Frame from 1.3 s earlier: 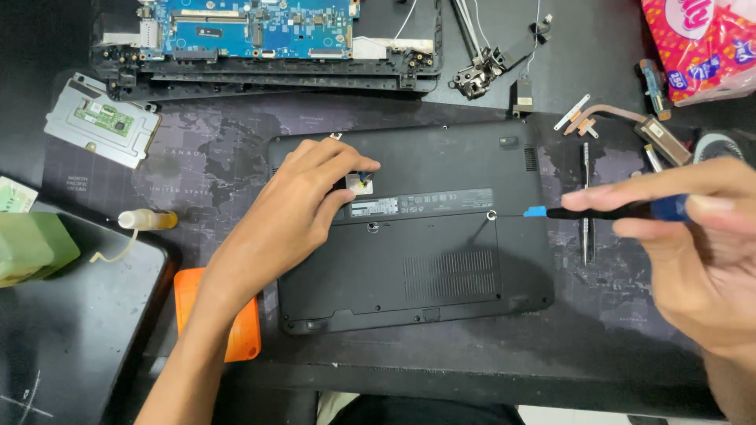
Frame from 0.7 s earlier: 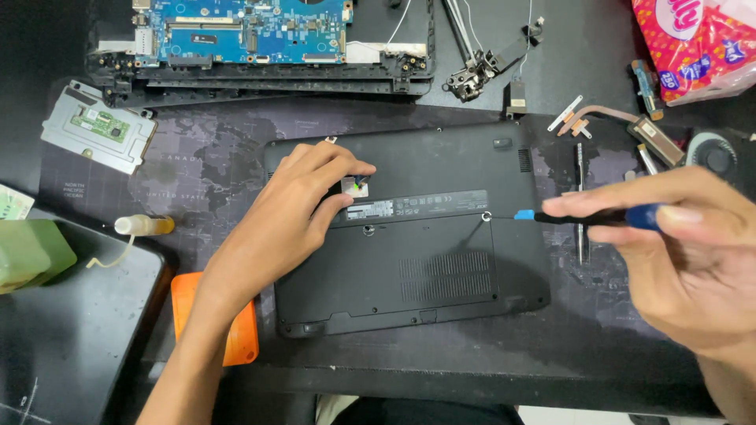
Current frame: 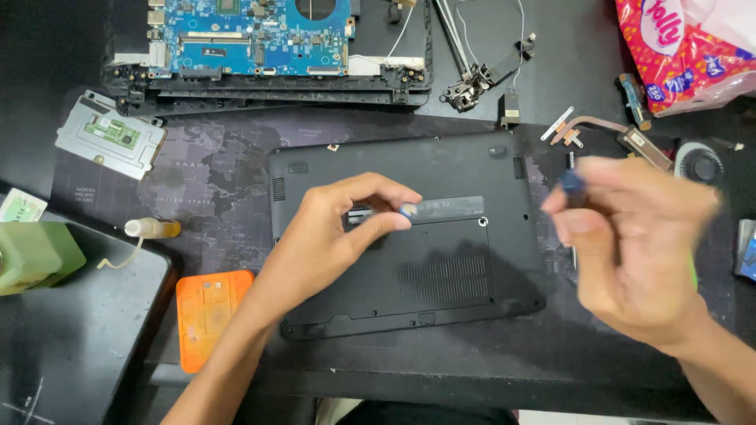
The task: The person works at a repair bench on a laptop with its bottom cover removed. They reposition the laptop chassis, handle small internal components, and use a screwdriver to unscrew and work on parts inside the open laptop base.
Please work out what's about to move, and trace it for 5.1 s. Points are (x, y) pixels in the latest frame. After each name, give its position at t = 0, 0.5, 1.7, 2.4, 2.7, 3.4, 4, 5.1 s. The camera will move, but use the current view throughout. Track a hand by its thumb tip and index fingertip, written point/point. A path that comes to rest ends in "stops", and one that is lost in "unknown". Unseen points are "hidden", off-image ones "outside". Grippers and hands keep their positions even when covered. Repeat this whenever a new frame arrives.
black and blue precision screwdriver: (572, 195) (500, 267) (504, 270) (591, 234) (587, 236) (610, 326) (606, 324) (606, 346)
small blue putty blob: (408, 211) (449, 246) hidden hidden hidden (357, 211) stops
tiny black screw: hidden hidden hidden (426, 200) (426, 200) (494, 291) (500, 297) (495, 307)
left hand: (405, 221)/(412, 202) (445, 258)/(455, 242) (449, 240)/(457, 242) (398, 200)/(415, 197) (402, 204)/(420, 203) (486, 263)/(494, 248) (474, 222)/(476, 202) (429, 264)/(429, 266)
right hand: (570, 206)/(581, 166) (484, 259)/(470, 237) (511, 253)/(471, 225) (710, 251)/(683, 246) (703, 252)/(690, 242) (627, 322)/(619, 302) (640, 328)/(717, 334) (615, 353)/(693, 354)

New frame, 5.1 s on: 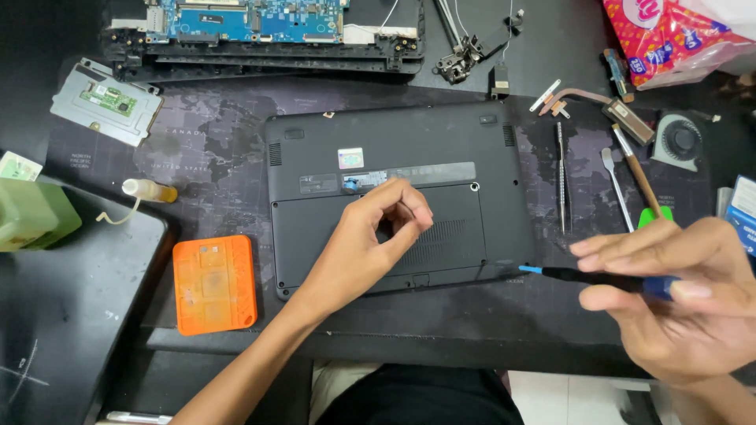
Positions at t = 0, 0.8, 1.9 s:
black and blue precision screwdriver: (585, 277) (579, 226) (422, 151)
left hand: (421, 225)/(421, 226) (383, 227)/(375, 222) (300, 188)/(322, 213)
right hand: (594, 287)/(660, 268) (591, 223)/(609, 191) (443, 143)/(491, 92)

